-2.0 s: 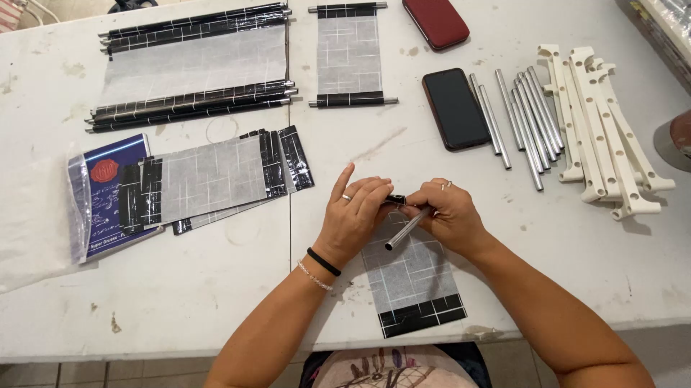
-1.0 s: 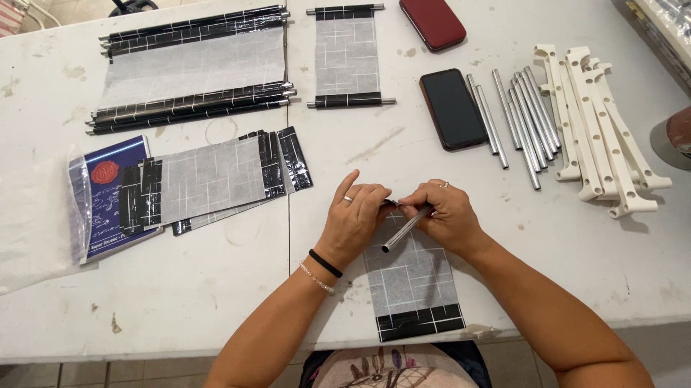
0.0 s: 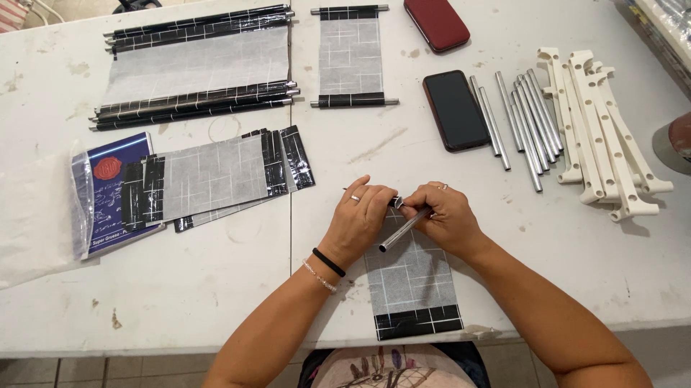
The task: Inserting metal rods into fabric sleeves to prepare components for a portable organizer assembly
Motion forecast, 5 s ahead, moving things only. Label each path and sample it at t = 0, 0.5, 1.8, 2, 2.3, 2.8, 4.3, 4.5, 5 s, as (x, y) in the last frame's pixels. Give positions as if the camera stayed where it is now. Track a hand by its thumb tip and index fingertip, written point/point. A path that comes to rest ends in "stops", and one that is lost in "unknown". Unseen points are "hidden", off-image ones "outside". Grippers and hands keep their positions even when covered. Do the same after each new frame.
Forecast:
small gray fabric sleeve with black ends: (409, 271) (405, 269) (395, 264) (397, 265) (398, 268) (396, 270) (356, 182) (358, 182) (358, 169)
short silver metal rod: (405, 228) (404, 226) (456, 184) (419, 188) (377, 200) (360, 200) (354, 121) stops
short silver metal rod: (494, 128) (494, 128) (494, 128) (494, 128) (494, 128) (494, 128) (498, 130) (504, 118) (460, 171)
left hand: (391, 198)/(394, 190) (398, 207)/(396, 186) (388, 201)/(390, 188) (387, 197)/(390, 186) (394, 201)/(395, 191) (386, 197)/(388, 189) (398, 257)/(389, 228) (389, 247)/(388, 234) (389, 223)/(386, 213)
right hand: (401, 207)/(407, 207) (400, 210)/(403, 209) (450, 184)/(468, 177) (437, 187)/(445, 180) (407, 202)/(397, 186) (410, 194)/(409, 187) (501, 157)/(510, 148) (515, 156)/(518, 148) (487, 177)/(480, 184)

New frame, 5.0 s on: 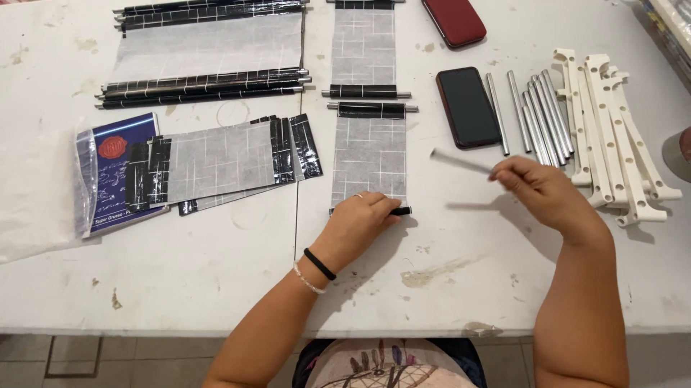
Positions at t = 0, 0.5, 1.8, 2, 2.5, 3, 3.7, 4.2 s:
short silver metal rod: (373, 109) (388, 109) (378, 105) (378, 104) (376, 103) (383, 98) (389, 103) (385, 106)
short silver metal rod: (475, 167) (454, 200) (443, 219) (444, 218) (431, 218) (407, 213) (373, 223) (376, 228)
left hand: (397, 217)/(395, 206) (390, 204)/(395, 199) (390, 225)/(383, 225) (390, 225)/(383, 225) (395, 224)/(392, 220) (395, 212)/(393, 213) (380, 240)/(382, 225) (353, 231)/(355, 230)
right hand: (500, 175)/(492, 182) (484, 200)/(473, 201) (469, 214)/(462, 218) (470, 212)/(463, 217) (447, 211)/(448, 221) (440, 223)/(440, 211) (423, 171)/(426, 162) (417, 114)/(421, 103)

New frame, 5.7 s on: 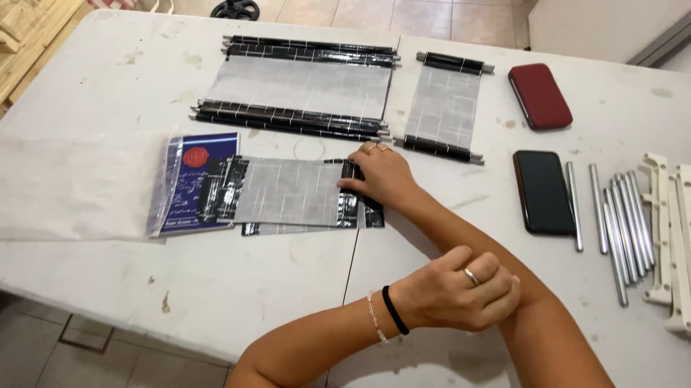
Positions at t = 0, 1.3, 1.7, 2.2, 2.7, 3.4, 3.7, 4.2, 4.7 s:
small gray fabric sleeve with black ends: (289, 192) (434, 295) (422, 291) (416, 287) (408, 283) (406, 269) (408, 269) (415, 273) (422, 268)
short silver metal rod: (574, 206) (574, 201) (578, 206) (575, 228) (513, 246) (512, 253) (514, 253) (521, 258) (615, 258)
left hand: (512, 285)/(500, 287) (499, 276)/(513, 270) (520, 310)/(508, 278) (494, 263)/(493, 263) (512, 272)/(494, 260) (517, 297)/(485, 271) (528, 314)/(489, 278) (506, 314)/(506, 275) (512, 309)/(512, 280)
right hand: (339, 185)/(352, 159) (574, 235)/(582, 227) (599, 248)/(601, 235) (554, 268)/(546, 258) (493, 273)/(486, 270) (483, 283)/(483, 284) (484, 285)/(485, 283) (488, 289)/(493, 285) (617, 279)/(585, 271)

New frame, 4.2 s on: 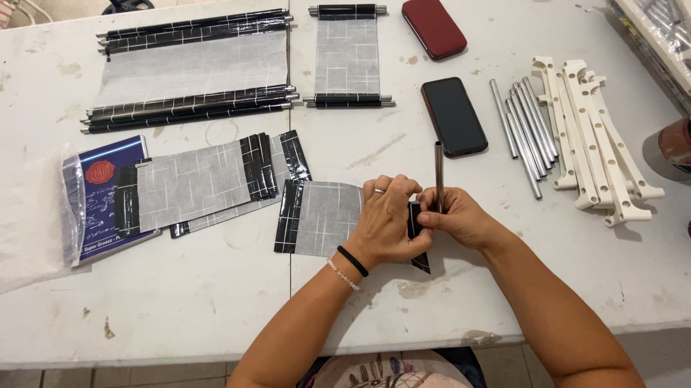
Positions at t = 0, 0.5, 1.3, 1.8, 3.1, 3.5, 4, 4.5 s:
small gray fabric sleeve with black ends: (348, 222) (347, 215) (352, 217) (351, 215) (342, 229) (342, 230) (386, 228) (387, 229)
short silver metal rod: (439, 180) (507, 155) (499, 169) (491, 172) (417, 228) (416, 237) (458, 224) (462, 219)
left hand: (429, 232)/(418, 197) (430, 225)/(422, 199) (438, 232)/(434, 198) (441, 234)/(437, 198) (426, 207)/(413, 169) (427, 206)/(414, 183) (389, 209)/(375, 180) (331, 215)/(305, 209)
right hand: (414, 216)/(419, 211) (507, 170)/(483, 172) (499, 177)/(477, 181) (489, 185)/(468, 190) (426, 196)/(424, 178) (424, 195)/(422, 184) (450, 177)/(455, 162) (499, 143)/(503, 133)

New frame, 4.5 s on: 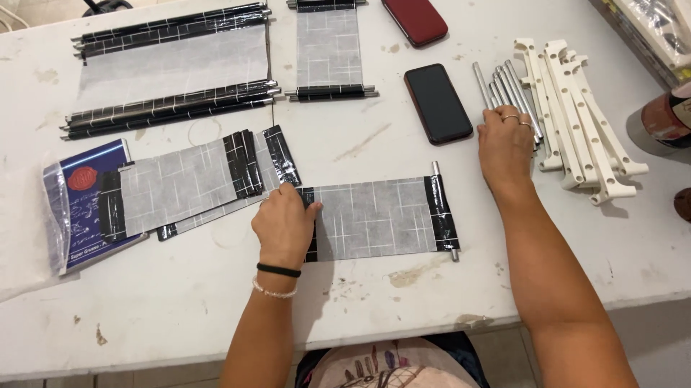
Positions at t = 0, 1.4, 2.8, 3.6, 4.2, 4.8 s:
short silver metal rod: (485, 92) (370, 156) (361, 163) (361, 164) (383, 145) (387, 140)
left hand: (318, 208)/(291, 204) (318, 179)/(328, 176) (337, 187)/(343, 181) (338, 191)/(338, 187) (340, 193)/(337, 190) (347, 198)/(343, 198)
right hand: (482, 127)/(486, 117) (363, 149)/(359, 145) (345, 172)/(350, 158) (341, 178)/(348, 162) (374, 139)/(360, 128) (392, 137)/(372, 155)

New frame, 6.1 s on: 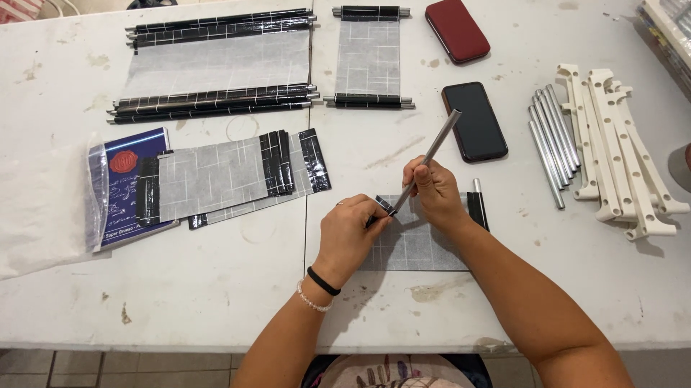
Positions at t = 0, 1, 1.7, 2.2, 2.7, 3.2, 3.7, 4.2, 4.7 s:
small gray fabric sleeve with black ends: (417, 235) (417, 235) (414, 232) (416, 238) (427, 231) (413, 228) (410, 226) (418, 202) (417, 208)
short silver metal rod: (479, 221) (479, 221) (479, 221) (479, 221) (479, 221) (479, 221) (479, 221) (496, 210) (491, 212)
short silver metal rod: (425, 162) (413, 167) (378, 186) (377, 192) (401, 186) (349, 231) (348, 225) (368, 177) (367, 174)
left hand: (386, 219)/(382, 218) (387, 218)/(378, 205) (376, 208)/(370, 201) (381, 209)/(367, 187) (383, 199)/(374, 201) (352, 192)/(349, 190) (358, 196)/(356, 195) (359, 223)/(354, 219) (358, 223)/(357, 212)
right hand: (420, 163)/(405, 182) (409, 162)/(399, 174) (405, 170)/(403, 138) (399, 177)/(398, 142) (414, 153)/(417, 117) (364, 183)/(347, 176) (351, 164)/(349, 174) (389, 127)/(385, 141) (376, 144)/(380, 152)

